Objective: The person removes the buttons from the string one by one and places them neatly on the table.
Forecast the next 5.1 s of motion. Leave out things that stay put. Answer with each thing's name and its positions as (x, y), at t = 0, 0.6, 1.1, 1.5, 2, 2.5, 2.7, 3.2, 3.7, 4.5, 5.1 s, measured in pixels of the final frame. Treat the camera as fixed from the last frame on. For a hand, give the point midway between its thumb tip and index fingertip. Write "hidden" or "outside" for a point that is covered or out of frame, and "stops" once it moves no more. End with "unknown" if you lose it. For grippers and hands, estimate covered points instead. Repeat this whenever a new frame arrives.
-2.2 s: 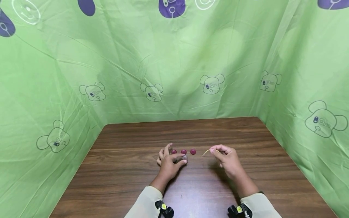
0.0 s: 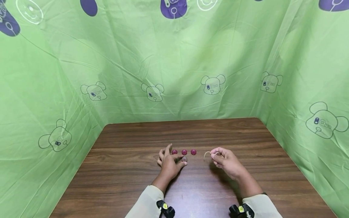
left hand: (184, 161) (184, 160) (184, 160) (183, 160) (183, 159) (182, 158) (182, 157) (185, 158) (194, 159) (201, 159) (204, 159)

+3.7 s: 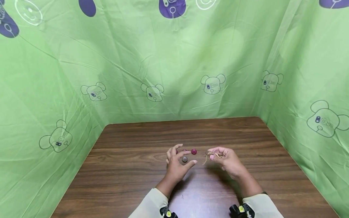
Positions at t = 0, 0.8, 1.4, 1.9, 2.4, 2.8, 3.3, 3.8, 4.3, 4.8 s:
grey button: (208, 154) (207, 154) (205, 155) (204, 156) (203, 157) (202, 157) (202, 157) (199, 155) (196, 154) (194, 153)
left hand: (194, 159) (201, 159) (204, 158) (205, 159) (204, 159) (204, 160) (203, 159) (201, 158) (198, 157) (195, 156)

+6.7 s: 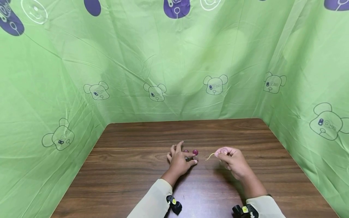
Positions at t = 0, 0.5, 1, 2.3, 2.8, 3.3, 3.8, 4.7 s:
light pink button: (224, 151) (224, 151) (224, 151) (220, 153) (220, 154) (219, 155) (218, 156) (213, 155)

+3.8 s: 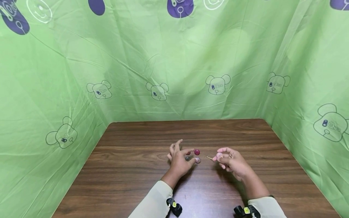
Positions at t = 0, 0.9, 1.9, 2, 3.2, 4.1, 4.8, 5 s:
light pink button: (220, 156) (215, 155) (212, 156) (212, 156) (210, 156) (206, 156) (197, 157) (194, 157)
left hand: (195, 156) (199, 156) (209, 157) (210, 157) (211, 158) (207, 158) (199, 158) (195, 159)

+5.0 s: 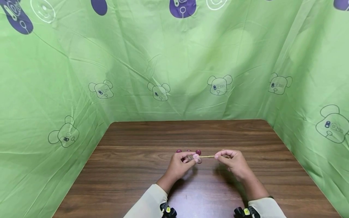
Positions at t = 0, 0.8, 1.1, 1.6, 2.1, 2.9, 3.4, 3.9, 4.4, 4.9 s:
light pink button: (196, 157) (187, 159) (183, 159) (179, 163) (178, 164) (178, 166) stops
left hand: (197, 159) (187, 162) (183, 162) (179, 165) (178, 167) stops

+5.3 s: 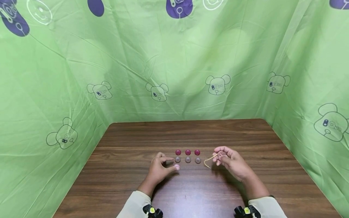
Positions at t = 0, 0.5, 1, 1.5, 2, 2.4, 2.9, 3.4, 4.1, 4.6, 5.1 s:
yellow string: (210, 158) (212, 160) (218, 162) (213, 158) (212, 159) (212, 160) (216, 155) (217, 156) (217, 155) (214, 155) (211, 154)
light pink button: (220, 154) (220, 153) (219, 152) (216, 153) (215, 153) (214, 153) (212, 154) (211, 155) (210, 155) (208, 155) (204, 155)
left hand: (175, 165) (172, 160) (172, 159) (180, 158) (193, 157) (201, 156) (207, 156) (212, 157) (212, 157) (209, 156) (205, 157)

